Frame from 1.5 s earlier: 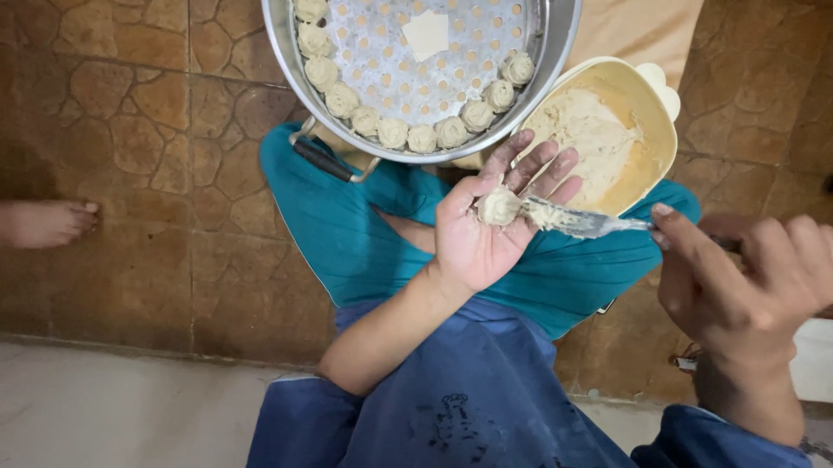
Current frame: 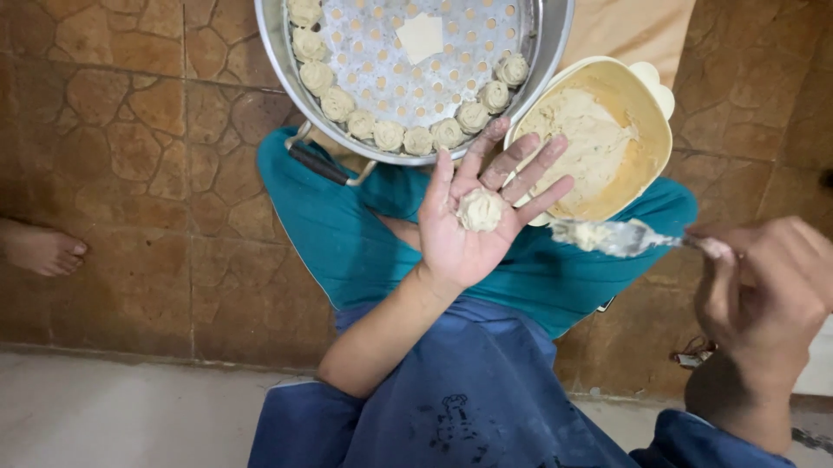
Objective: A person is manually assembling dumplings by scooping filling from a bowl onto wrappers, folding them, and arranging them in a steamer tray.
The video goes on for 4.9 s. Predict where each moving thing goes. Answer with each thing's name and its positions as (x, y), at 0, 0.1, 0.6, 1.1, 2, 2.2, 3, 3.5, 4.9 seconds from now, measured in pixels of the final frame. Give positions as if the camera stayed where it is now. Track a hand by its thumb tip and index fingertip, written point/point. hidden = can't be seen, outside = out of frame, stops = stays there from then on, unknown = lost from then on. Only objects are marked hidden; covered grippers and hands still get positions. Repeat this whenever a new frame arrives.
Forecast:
metal fork: (661, 239) (680, 221) (644, 145) (615, 121) (660, 139) (630, 192) (630, 222) (628, 222) (611, 230)
dumpling with pale filling: (479, 209) (478, 206) (471, 197) (495, 197) (493, 193) (506, 198) (515, 222) (515, 224) (492, 210)
left hand: (444, 152)/(506, 125) (443, 148)/(503, 122) (443, 148)/(493, 124) (476, 151)/(517, 134) (476, 147)/(519, 131) (492, 142)/(544, 134) (518, 169)/(573, 166) (522, 179)/(565, 165) (465, 155)/(517, 121)
right hand: (713, 229)/(692, 240) (727, 216)/(694, 225) (671, 147)/(677, 175) (640, 125)/(642, 137) (682, 137)/(691, 153) (659, 189)/(665, 203) (653, 219)/(645, 214) (643, 217)/(645, 211) (639, 235)/(628, 221)

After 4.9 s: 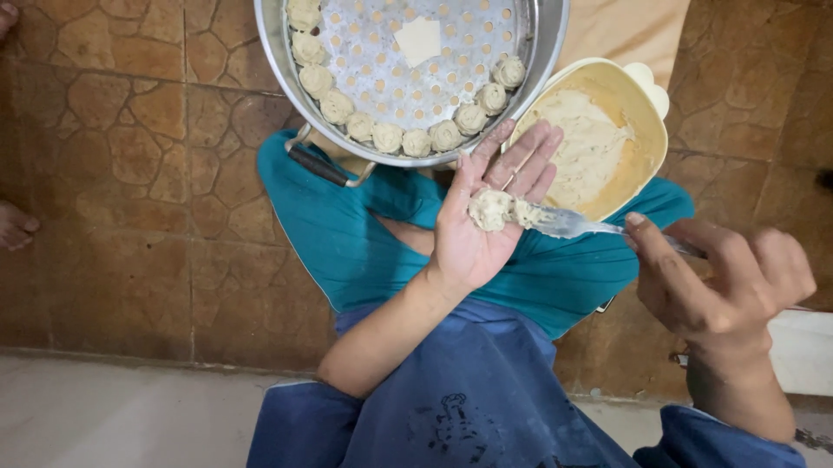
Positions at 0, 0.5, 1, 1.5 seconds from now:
left hand: (464, 155)/(514, 121) (462, 154)/(508, 125) (490, 168)/(510, 130) (463, 162)/(518, 128)
right hand: (637, 233)/(626, 219) (657, 231)/(625, 226) (648, 211)/(630, 211) (647, 214)/(636, 221)

